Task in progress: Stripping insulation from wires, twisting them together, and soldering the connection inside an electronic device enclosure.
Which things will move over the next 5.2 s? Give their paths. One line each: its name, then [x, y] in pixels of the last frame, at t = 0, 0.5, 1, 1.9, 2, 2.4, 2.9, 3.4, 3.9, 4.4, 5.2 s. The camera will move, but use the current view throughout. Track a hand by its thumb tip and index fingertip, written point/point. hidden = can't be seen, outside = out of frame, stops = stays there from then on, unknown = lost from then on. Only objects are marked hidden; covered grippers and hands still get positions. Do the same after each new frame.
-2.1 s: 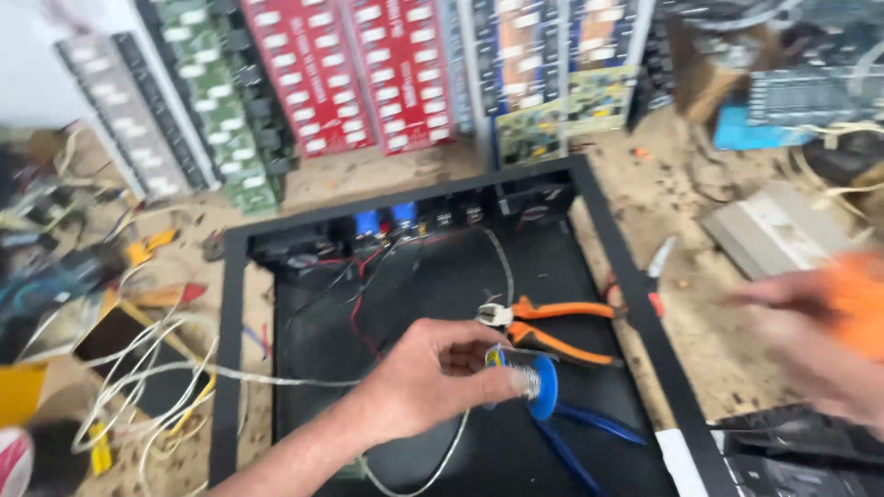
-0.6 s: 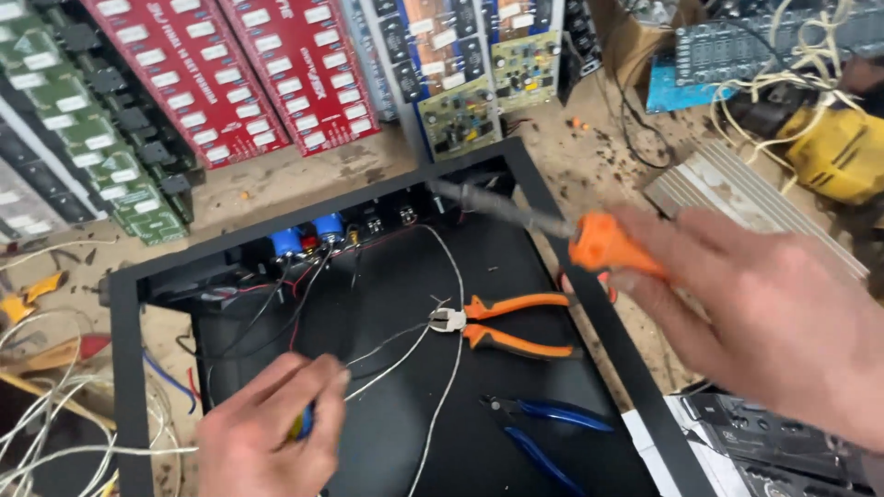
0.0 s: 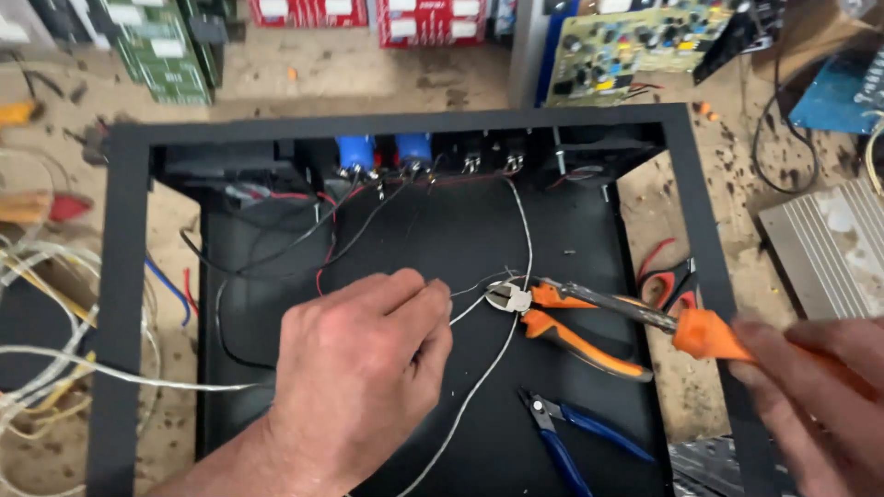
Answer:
orange soldering iron: [704, 334] [731, 335] [684, 331] [675, 327] stops
left hand: [420, 304]/[423, 334] [416, 304]/[407, 337] [406, 299]/[400, 333] [413, 287]/[411, 327] [412, 292]/[414, 325] [414, 288]/[409, 331] [414, 296]/[414, 327] [414, 299]/[412, 333] [420, 299]/[419, 333] stops
right hand: [749, 374]/[739, 322] [776, 374]/[779, 335] [727, 356]/[729, 327] [727, 356]/[727, 321] [728, 356]/[727, 320] [729, 356]/[728, 320] [731, 352]/[729, 323] stops

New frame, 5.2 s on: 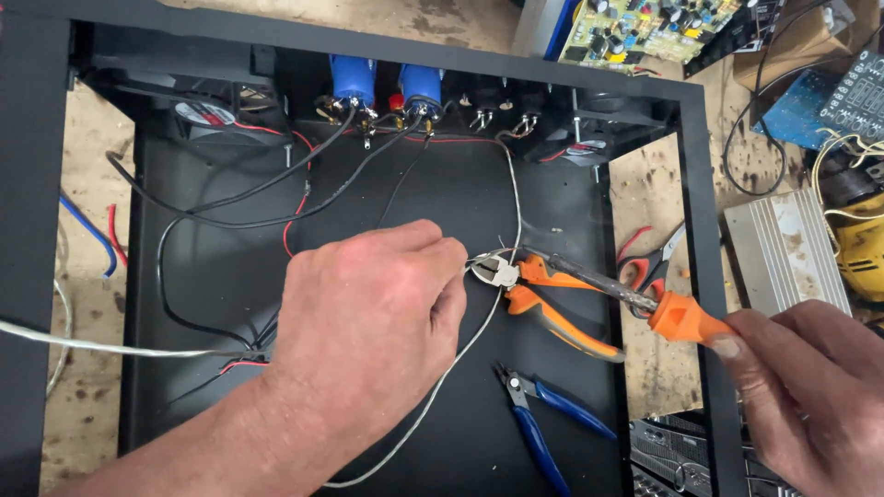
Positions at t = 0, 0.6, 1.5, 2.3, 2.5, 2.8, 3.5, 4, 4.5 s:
orange soldering iron: [677, 318] [676, 319] [657, 307] stops
right hand: [732, 344]/[728, 320] [733, 348]/[729, 321] [707, 336]/[709, 310] stops

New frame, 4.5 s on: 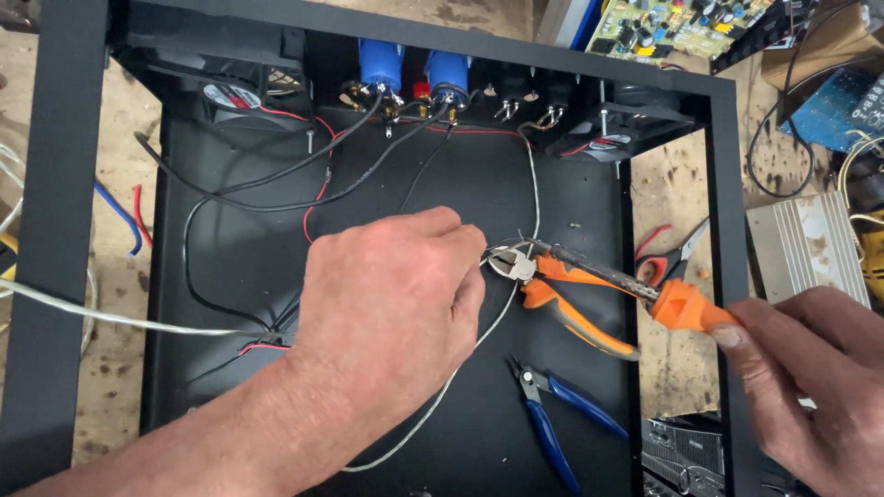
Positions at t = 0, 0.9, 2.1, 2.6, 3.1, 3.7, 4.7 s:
orange soldering iron: [677, 306] [679, 307] [696, 308] [676, 306] stops
right hand: [727, 334]/[728, 312] [728, 334]/[726, 315] [744, 340]/[746, 313] [727, 331]/[728, 315] stops

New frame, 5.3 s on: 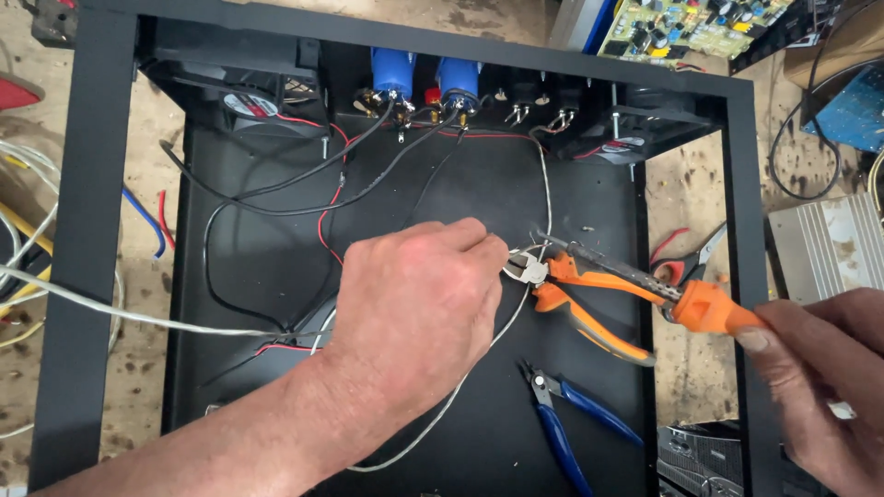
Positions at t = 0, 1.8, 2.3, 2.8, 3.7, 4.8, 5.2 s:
orange soldering iron: [702, 308] outside outside [845, 343] outside stops
blue flush cutters: [565, 409] [565, 409] [565, 409] [565, 409] [565, 409] [680, 391] [672, 378]
long white cable: [149, 319] [149, 319] [149, 319] [149, 319] [174, 320] [159, 371] outside
left hand: [468, 265]/[465, 297] [438, 396]/[411, 413] unknown
right hand: [750, 339]/[752, 313] outside outside [817, 362]/[832, 346] [852, 412]/[839, 408] [658, 428]/[636, 412] [668, 431]/[605, 359]

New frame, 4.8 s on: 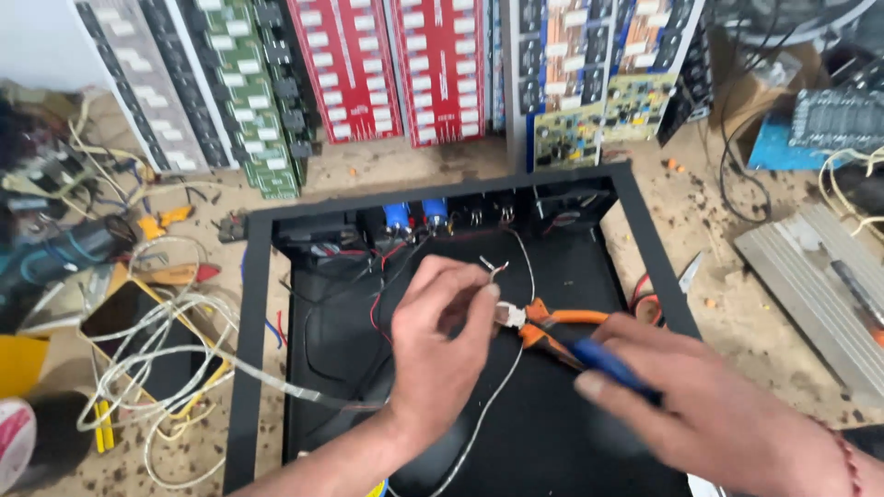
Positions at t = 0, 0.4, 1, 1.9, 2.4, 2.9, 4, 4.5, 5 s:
blue flush cutters: [608, 364] [572, 347] [573, 381] [562, 383] [565, 389] [565, 390] [568, 394] [567, 393] [603, 390]
long white cable: [283, 387] [246, 455] [230, 459] [239, 453] [243, 454] [247, 453] [247, 455] [248, 457] [255, 464]
left hand: [489, 286]/[497, 296] [457, 327]/[463, 334] [447, 345]/[468, 352] [450, 348]/[474, 356] [452, 351]/[479, 358] [453, 349]/[479, 360] [457, 353]/[481, 361] [460, 352]/[482, 365] [455, 345]/[473, 348]
right hand: [584, 386]/[584, 387] [562, 371]/[529, 341] [566, 407]/[523, 347] [555, 407]/[544, 399] [557, 412]/[562, 412] [556, 417]/[562, 410] [556, 418]/[567, 415] [557, 422]/[584, 411] [581, 424]/[620, 402]

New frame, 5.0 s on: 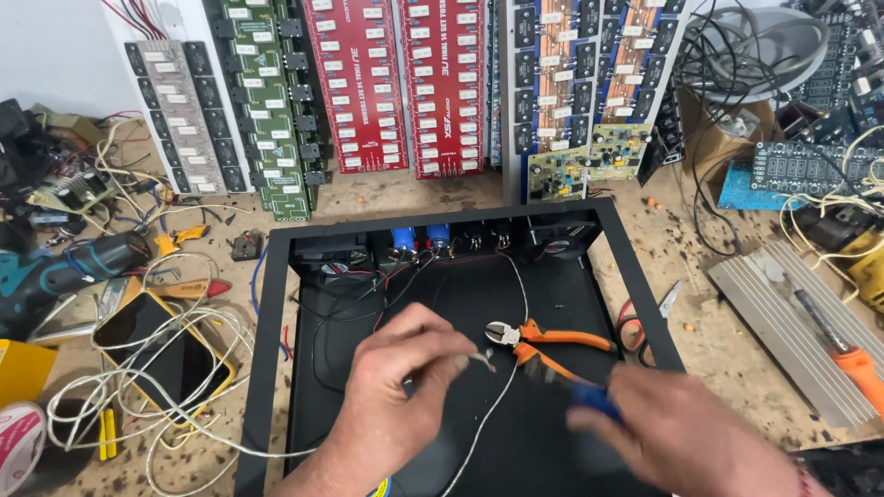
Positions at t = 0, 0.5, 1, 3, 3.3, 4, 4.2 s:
orange soldering iron: [854, 363] [854, 363] [854, 363] hidden [583, 276] [526, 285] [524, 282]
blue flush cutters: [591, 398] [553, 485] [554, 492] [531, 447] stops
long white cable: [276, 454] [270, 445] [308, 395] [297, 361] [297, 359] [303, 356] [304, 355]
left hand: [460, 350]/[476, 353] [438, 319]/[455, 317] [493, 317]/[499, 307] [443, 263]/[450, 260] [444, 259]/[452, 257] [451, 257]/[458, 255] [452, 257]/[458, 256]
right hand: [572, 434]/[607, 414] outside/[582, 467] outside/[567, 479] unknown

